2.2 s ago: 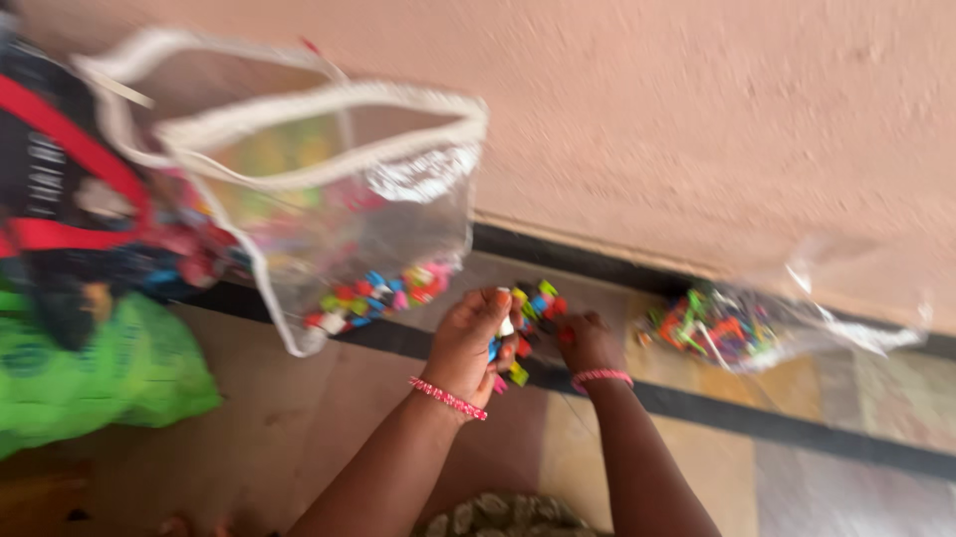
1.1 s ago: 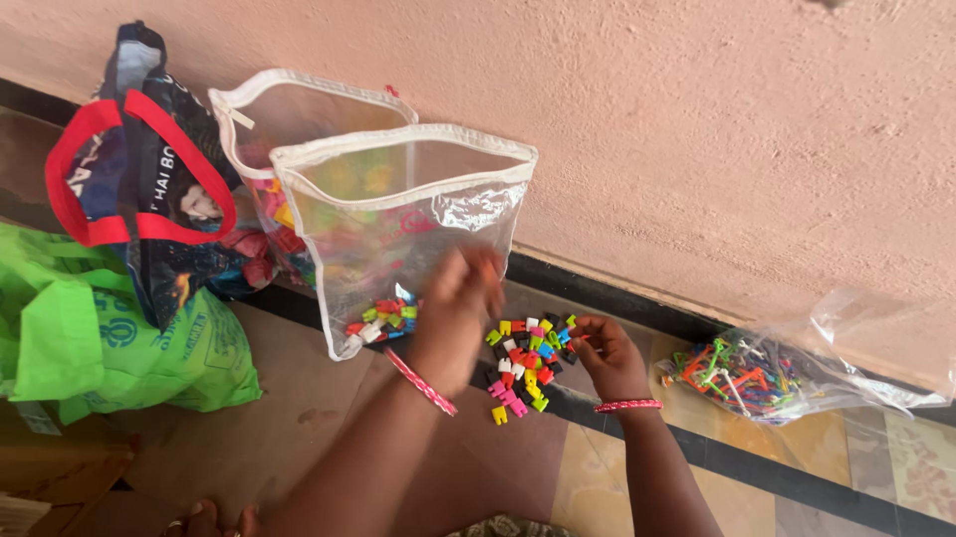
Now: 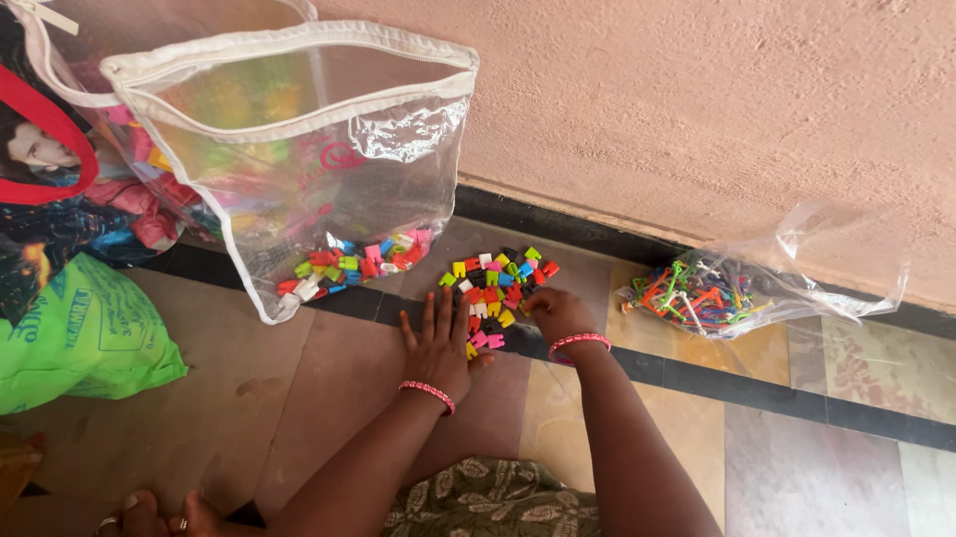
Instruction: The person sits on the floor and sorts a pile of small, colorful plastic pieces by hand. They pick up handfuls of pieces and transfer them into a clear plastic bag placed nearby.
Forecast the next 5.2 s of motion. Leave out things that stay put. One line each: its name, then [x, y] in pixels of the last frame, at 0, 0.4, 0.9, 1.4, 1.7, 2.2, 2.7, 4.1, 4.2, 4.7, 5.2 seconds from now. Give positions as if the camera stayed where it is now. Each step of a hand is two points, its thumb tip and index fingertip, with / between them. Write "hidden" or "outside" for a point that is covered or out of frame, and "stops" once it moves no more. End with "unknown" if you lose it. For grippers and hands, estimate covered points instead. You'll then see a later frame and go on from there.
pile of colorful plastic pieces: [494, 295] [515, 294] [527, 326] [516, 319] stops
handful of colorful plastic pieces: hidden hidden hidden hidden [508, 311] [503, 320] [502, 321] [498, 280] hidden hidden hidden
left hand: [492, 355]/[461, 294] [510, 325]/[492, 277] [535, 289]/[539, 270] [483, 287]/[491, 280] [498, 292]/[514, 295] [489, 289]/[510, 297] [486, 293]/[503, 301] [497, 255]/[505, 256] [468, 193]/[474, 194] [325, 30]/[320, 31] [478, 373]/[441, 300]
right hand: [537, 314]/[525, 308] [538, 310]/[523, 292] [559, 307]/[545, 291] [540, 305]/[541, 284] [538, 303]/[536, 285] [549, 304]/[549, 291] [534, 309]/[539, 299] [558, 299]/[554, 290] [553, 302]/[550, 291] [554, 307]/[546, 299] [544, 333]/[536, 351]

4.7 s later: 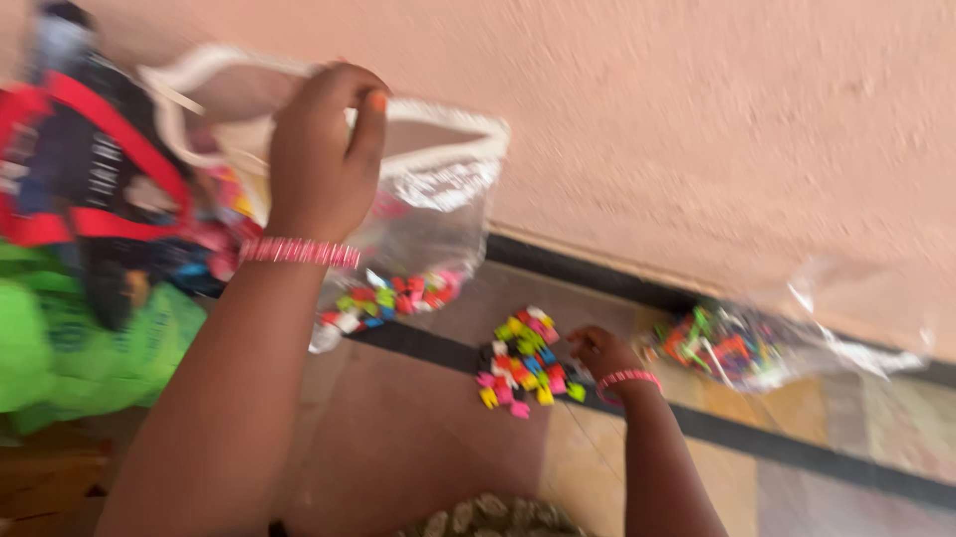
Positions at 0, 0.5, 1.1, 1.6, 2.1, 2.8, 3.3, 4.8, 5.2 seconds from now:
pile of colorful plastic pieces: [524, 362] [524, 362] [522, 324] [523, 331] [523, 331] [532, 341] stops
handful of colorful plastic pieces: hidden hidden hidden hidden hidden hidden [491, 329] hidden [513, 330]
left hand: [380, 109]/[376, 110] [499, 409]/[468, 336] [532, 398]/[493, 329] [503, 342]/[514, 344] [509, 307]/[523, 285] [512, 329]/[533, 308] [485, 321]/[490, 314] [498, 312]/[496, 296] [513, 331]/[510, 322]
right hand: [577, 349]/[570, 341] [566, 374]/[559, 391] [573, 350]/[576, 332] [575, 344]/[578, 332] [583, 351]/[572, 329] [580, 345]/[564, 306] [565, 352]/[558, 328] [559, 336]/[559, 326] [561, 340]/[560, 328]

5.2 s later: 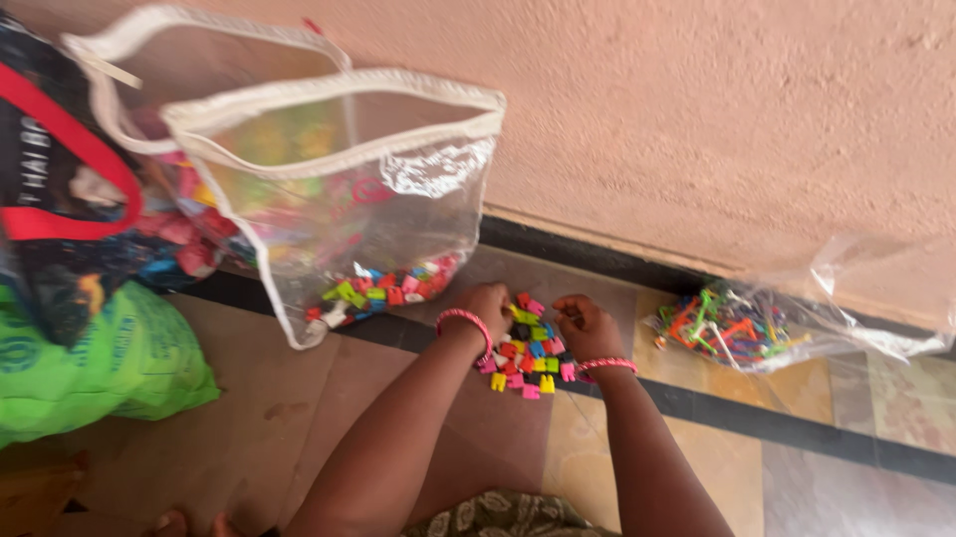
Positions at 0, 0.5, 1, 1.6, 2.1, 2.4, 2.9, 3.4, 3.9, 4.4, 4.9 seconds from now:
handful of colorful plastic pieces: [509, 310] [373, 110] hidden hidden hidden hidden hidden hidden hidden hidden hidden
handful of colorful plastic pieces: hidden hidden hidden hidden hidden [546, 351] [533, 363] [526, 357] [521, 357] [525, 356] hidden
left hand: [510, 312]/[506, 302] [378, 117]/[370, 97] [512, 355]/[501, 294] [542, 389]/[515, 316] [520, 340]/[514, 325] [523, 327]/[547, 337] [521, 331]/[541, 337] [514, 331]/[530, 332] [506, 330]/[526, 334] [514, 328]/[532, 332] [393, 104]/[395, 111]
right hand: [560, 318]/[558, 307] [560, 312]/[558, 301] [589, 340]/[582, 334] [590, 345]/[595, 331] [575, 338]/[582, 324] [576, 334]/[574, 325] [565, 342]/[568, 337] [563, 327]/[573, 320] [554, 339]/[552, 313] [571, 321]/[560, 314] [559, 320]/[555, 308]

